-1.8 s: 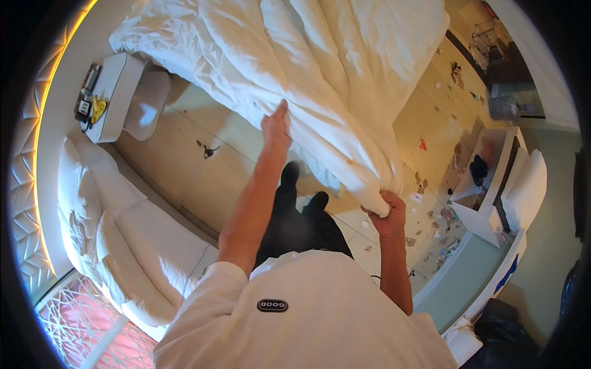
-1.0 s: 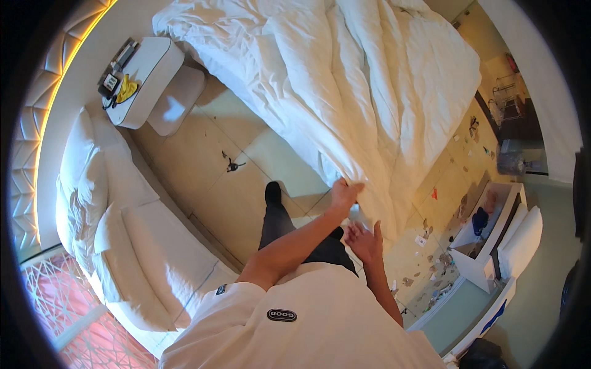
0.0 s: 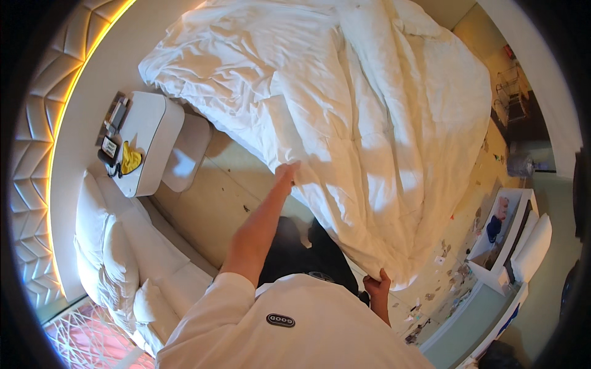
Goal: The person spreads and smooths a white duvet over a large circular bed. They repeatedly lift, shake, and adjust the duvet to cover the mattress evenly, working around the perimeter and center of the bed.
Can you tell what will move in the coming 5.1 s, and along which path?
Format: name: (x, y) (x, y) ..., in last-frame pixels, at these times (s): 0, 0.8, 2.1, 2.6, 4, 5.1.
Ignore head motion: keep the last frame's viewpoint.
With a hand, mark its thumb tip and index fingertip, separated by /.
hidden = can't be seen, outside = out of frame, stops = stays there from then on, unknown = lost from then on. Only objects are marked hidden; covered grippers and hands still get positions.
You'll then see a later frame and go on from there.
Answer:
white quilted duvet: (369, 129) (350, 112) (321, 153) (332, 140) (424, 150) (447, 147)
left hand: (297, 162)/(295, 166) (270, 123)/(264, 120) (204, 99)/(217, 89) (195, 137)/(200, 132) (381, 247)/(379, 246) (396, 243)/(391, 245)
right hand: (382, 269)/(378, 265) (311, 207)/(306, 209) (295, 170)/(300, 166) (256, 180)/(260, 179) (395, 251)/(401, 252) (435, 248)/(433, 249)

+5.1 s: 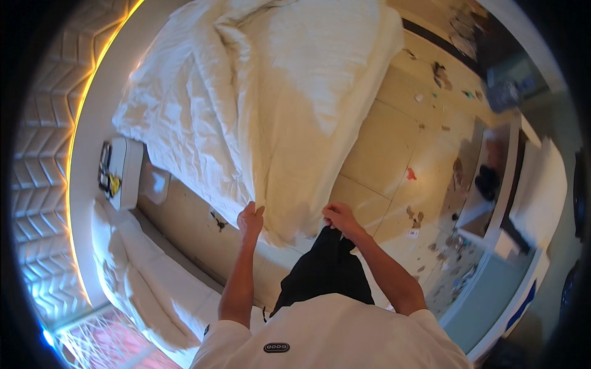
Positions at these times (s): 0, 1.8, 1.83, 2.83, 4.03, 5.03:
white quilted duvet: (291, 92) (253, 63) (253, 62) (248, 80) (278, 39) (278, 34)
left hand: (262, 209)/(256, 212) (288, 160)/(288, 160) (288, 157)/(288, 157) (323, 106)/(321, 109) (342, 49)/(341, 52) (361, 54)/(365, 53)
right hand: (323, 211)/(323, 214) (263, 77)/(262, 86) (261, 72)/(260, 80) (319, 70)/(316, 80) (340, 34)/(337, 42) (360, 15)/(354, 17)

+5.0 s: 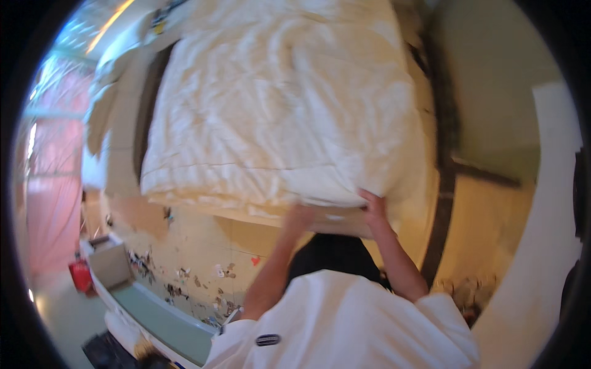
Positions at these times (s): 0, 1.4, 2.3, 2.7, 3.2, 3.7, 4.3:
white quilted duvet: (282, 106) (297, 125) (300, 122) (305, 122) (329, 119) (332, 138) (319, 136)
left hand: (297, 203)/(300, 207) (381, 201)/(382, 201) (374, 216)/(373, 216) (389, 207)/(385, 200) (389, 214)/(390, 205) (394, 216)/(391, 208) (398, 203)/(382, 209)
right hand: (359, 190)/(363, 181) (409, 194)/(405, 190) (408, 215)/(407, 213) (412, 192)/(402, 195) (422, 190)/(413, 173) (426, 171)/(411, 174) (410, 188)/(406, 182)

